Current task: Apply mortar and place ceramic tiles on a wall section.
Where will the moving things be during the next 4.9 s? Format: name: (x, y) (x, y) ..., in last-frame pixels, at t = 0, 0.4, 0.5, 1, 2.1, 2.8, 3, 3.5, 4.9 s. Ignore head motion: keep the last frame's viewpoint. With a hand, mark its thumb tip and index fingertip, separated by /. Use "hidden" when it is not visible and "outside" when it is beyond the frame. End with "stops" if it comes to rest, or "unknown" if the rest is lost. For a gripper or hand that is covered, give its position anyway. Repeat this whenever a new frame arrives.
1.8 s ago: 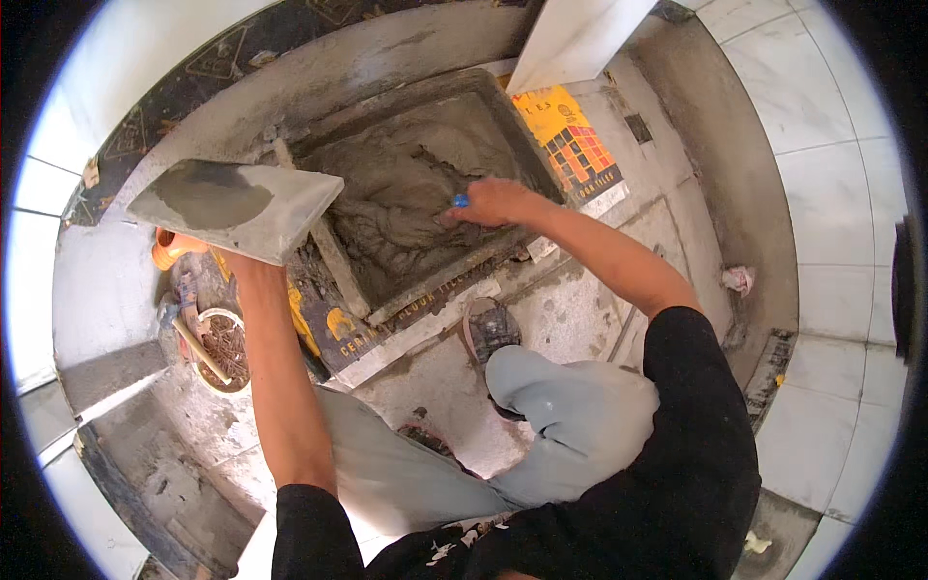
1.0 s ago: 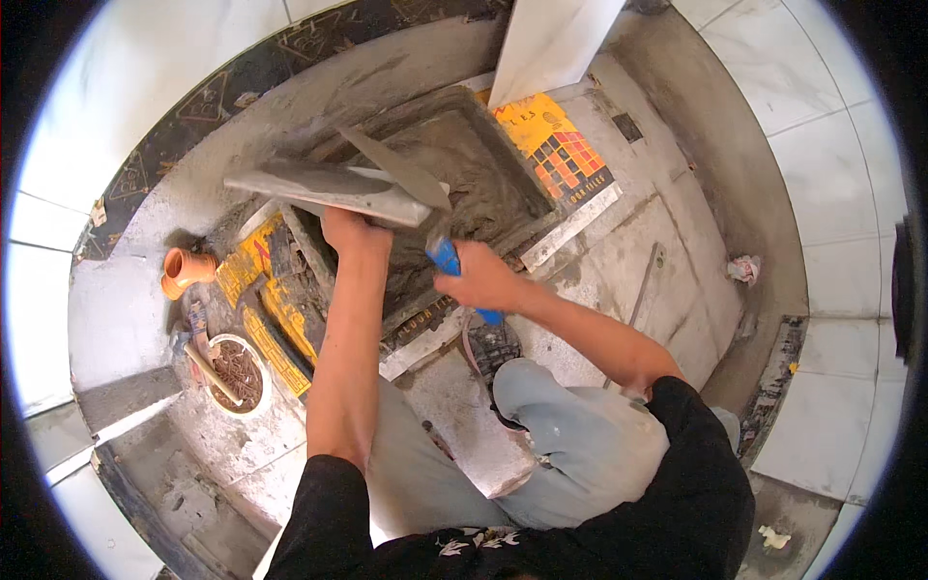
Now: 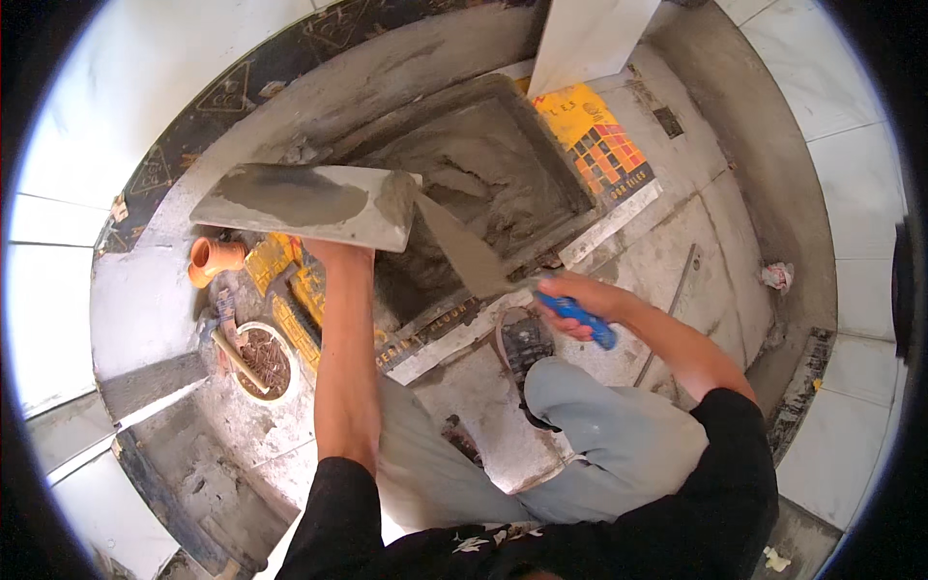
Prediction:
blue-handled trowel: (510, 287) (489, 262) (471, 262) (474, 233) (558, 166) (503, 204) (523, 204) (510, 153) (512, 131)
narrow mortar-smeared tile piece: (307, 204) (303, 185) (309, 186) (316, 192) (266, 200) (254, 210) (245, 221) (232, 230) (222, 258)
left hand: (297, 206)/(311, 178) (313, 184)/(302, 174) (320, 187)/(310, 175) (327, 194)/(315, 178) (275, 203)/(278, 182) (249, 214)/(254, 192) (238, 224)/(242, 199) (218, 242)/(221, 216) (218, 257)/(215, 237)
right hand: (541, 284)/(556, 315) (498, 310)/(518, 290) (480, 300)/(499, 284) (487, 255)/(504, 245) (551, 190)/(568, 184) (516, 228)/(530, 218) (541, 219)/(550, 199) (495, 178)/(508, 182) (526, 142)/(530, 130)

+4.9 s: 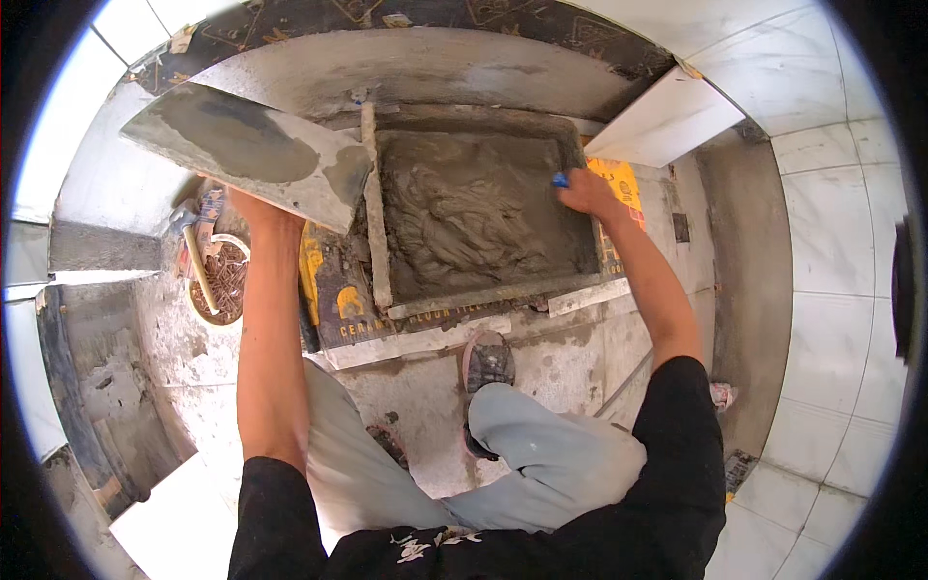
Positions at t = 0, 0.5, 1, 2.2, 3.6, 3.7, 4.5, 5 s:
blue-handled trowel: (555, 177) (563, 235) (529, 224) (580, 219) (526, 251) (516, 242) (486, 226) (504, 260)
narrow mortar-smeared tile piece: (249, 152) (245, 153) (262, 146) (231, 163) (269, 149) (266, 149) (250, 155) (255, 158)
left hand: (248, 149)/(254, 128) (233, 147)/(243, 127) (248, 146)/(258, 124) (222, 158)/(234, 135) (249, 149)/(264, 124) (252, 145)/(267, 124) (234, 148)/(252, 127) (236, 155)/(258, 130)
right hand: (563, 192)/(570, 184) (562, 247)/(572, 255) (540, 226)/(561, 242) (569, 229)/(596, 231) (523, 259)/(547, 290) (516, 256)/(540, 282) (499, 243)/(529, 241) (514, 273)/(545, 270)

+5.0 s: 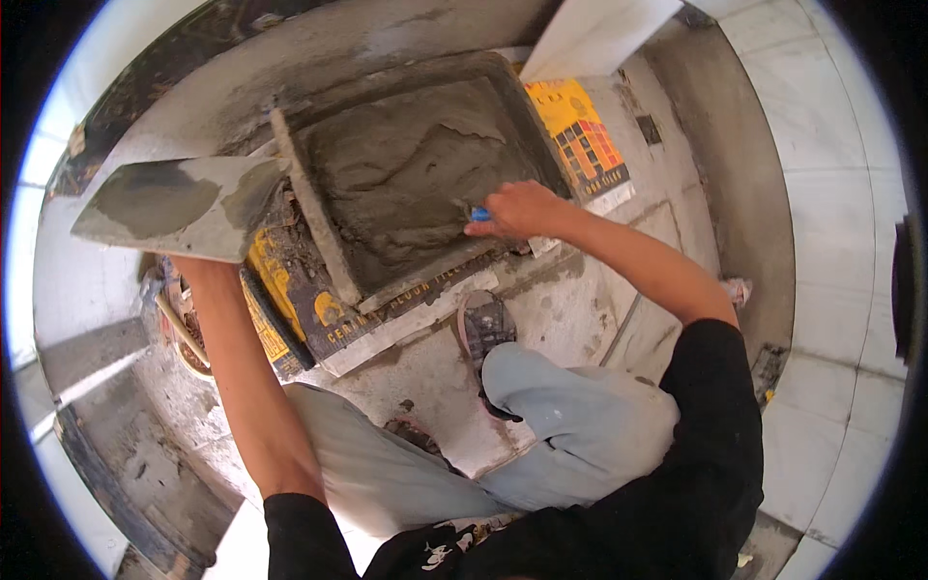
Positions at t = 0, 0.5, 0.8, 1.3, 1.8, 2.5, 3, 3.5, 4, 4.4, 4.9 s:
blue-handled trowel: (467, 213) (536, 125) (456, 154) (514, 168) (415, 96) (527, 110) (507, 142) (480, 164) (506, 147) (501, 172) (513, 175)
narrow mortar-smeared tile piece: (184, 206) (174, 219) (178, 218) (178, 221) (181, 209) (190, 198) (183, 210) (193, 192) (204, 188) (203, 214) (204, 300)
left hand: (166, 212)/(177, 179) (153, 217)/(163, 186) (170, 209)/(172, 186) (161, 220)/(169, 194) (165, 208)/(176, 183) (173, 202)/(180, 176) (166, 214)/(174, 184) (168, 204)/(179, 174) (183, 194)/(194, 170) (174, 228)/(185, 202) (179, 317)/(187, 281)
right hand: (481, 224)/(515, 211) (532, 142)/(563, 141) (469, 173)/(501, 159) (517, 183)/(546, 172) (422, 114)/(448, 99) (519, 118)/(545, 123) (508, 156)/(535, 153) (479, 177)/(514, 175) (496, 163)/(536, 165) (482, 190)/(519, 181) (510, 188)/(554, 199)

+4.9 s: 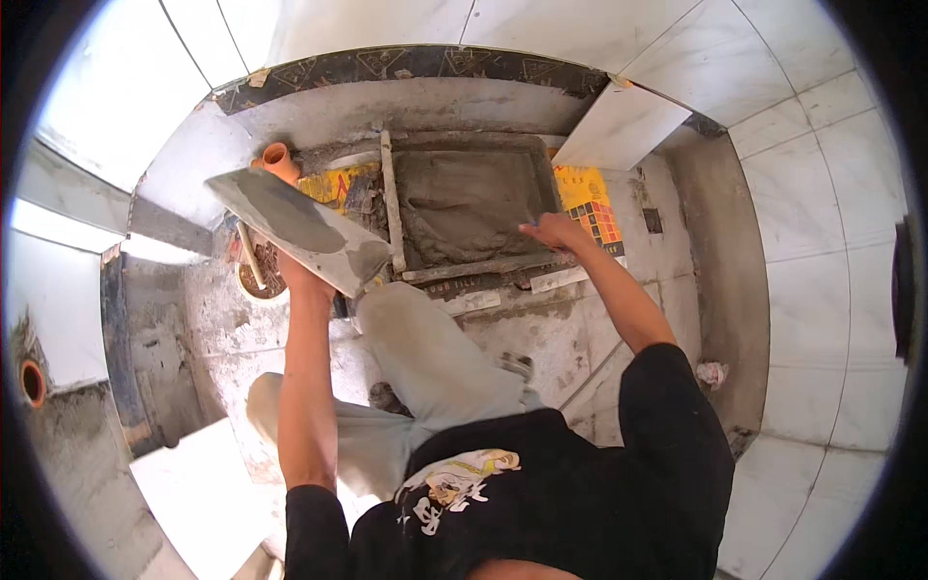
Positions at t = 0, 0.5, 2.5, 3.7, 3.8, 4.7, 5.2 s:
blue-handled trowel: (525, 222) (524, 223) (512, 223) (520, 265) (518, 263) (499, 263) hidden
narrow mortar-smeared tile piece: (300, 228) (428, 196) (407, 191) (351, 152) stops
black claw hammer: (346, 256) (346, 256) (346, 256) (346, 256) (346, 256) (260, 442) outside
left hand: (290, 223)/(302, 207) (434, 195)/(436, 195) (406, 193)/(409, 183) (339, 272)/(321, 273) (330, 280)/(316, 279) (299, 408)/(307, 406) outside
right hand: (520, 230)/(550, 245) (520, 257)/(528, 254) (501, 248)/(501, 257) (521, 277)/(531, 281) (515, 278)/(525, 282) (500, 277)/(500, 257) (327, 168)/(321, 162)

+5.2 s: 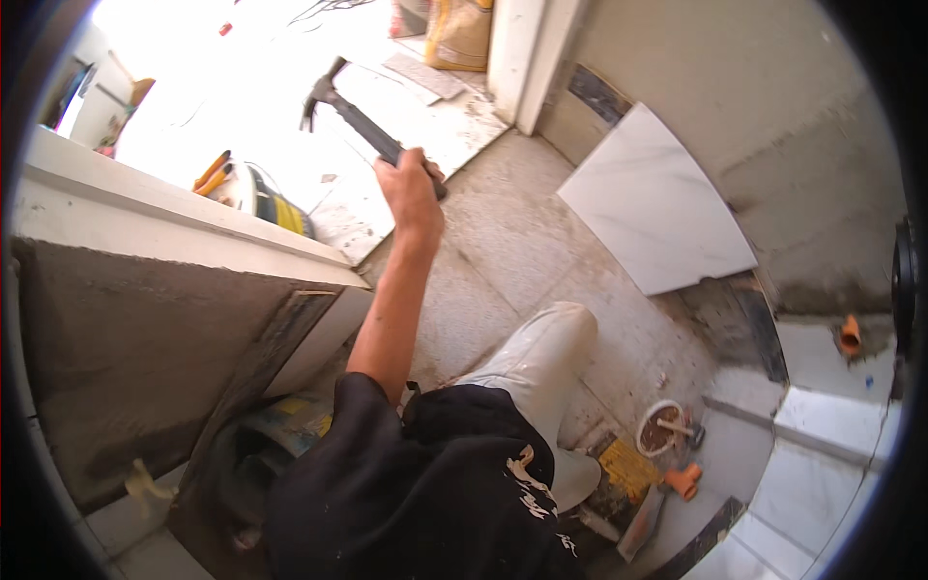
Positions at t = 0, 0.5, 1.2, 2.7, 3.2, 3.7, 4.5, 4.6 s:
blue-handled trowel: hidden hidden (495, 530) (506, 549) stops
black claw hammer: (365, 128) (166, 202) hidden hidden hidden hidden hidden hidden
large white notched tile: (655, 206) (655, 206) (655, 206) (655, 206) (649, 214) (668, 218) (794, 176) (794, 175)
left hand: (419, 153)/(409, 154) (234, 155)/(222, 167) (335, 91)/(320, 93) (661, 212)/(681, 192) (667, 186)/(676, 167) (704, 211)/(709, 183) unknown
right hand: (645, 500)/(650, 496) (643, 469)/(643, 463) (481, 521)/(477, 526) (542, 515)/(569, 501) (592, 479)/(592, 508) (635, 451)/(635, 452) (759, 265)/(743, 258) (761, 262)/(745, 257)

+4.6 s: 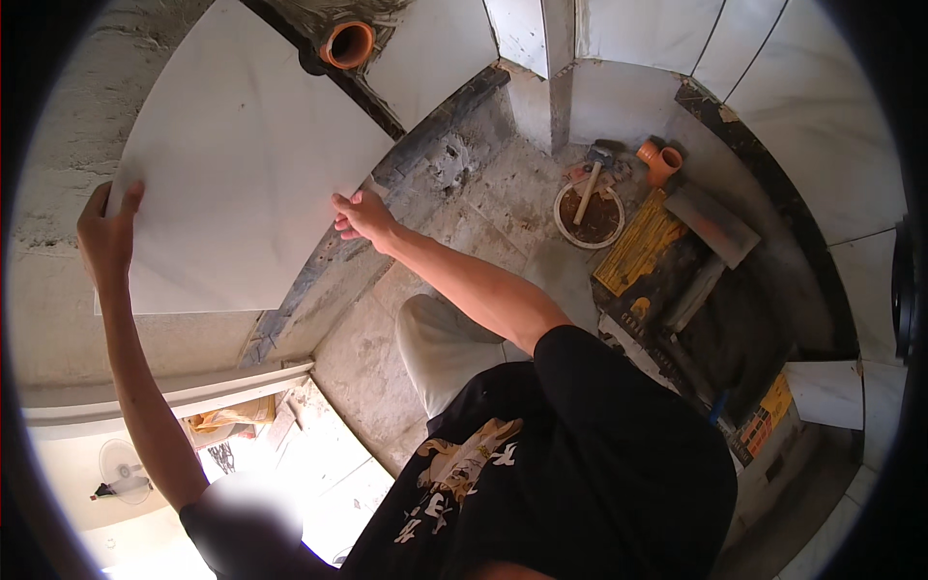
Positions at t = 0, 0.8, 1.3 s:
large white notched tile: (239, 177) (251, 161) (253, 165)
left hand: (138, 184)/(120, 186) (157, 163)/(125, 164) (159, 166)/(135, 160)

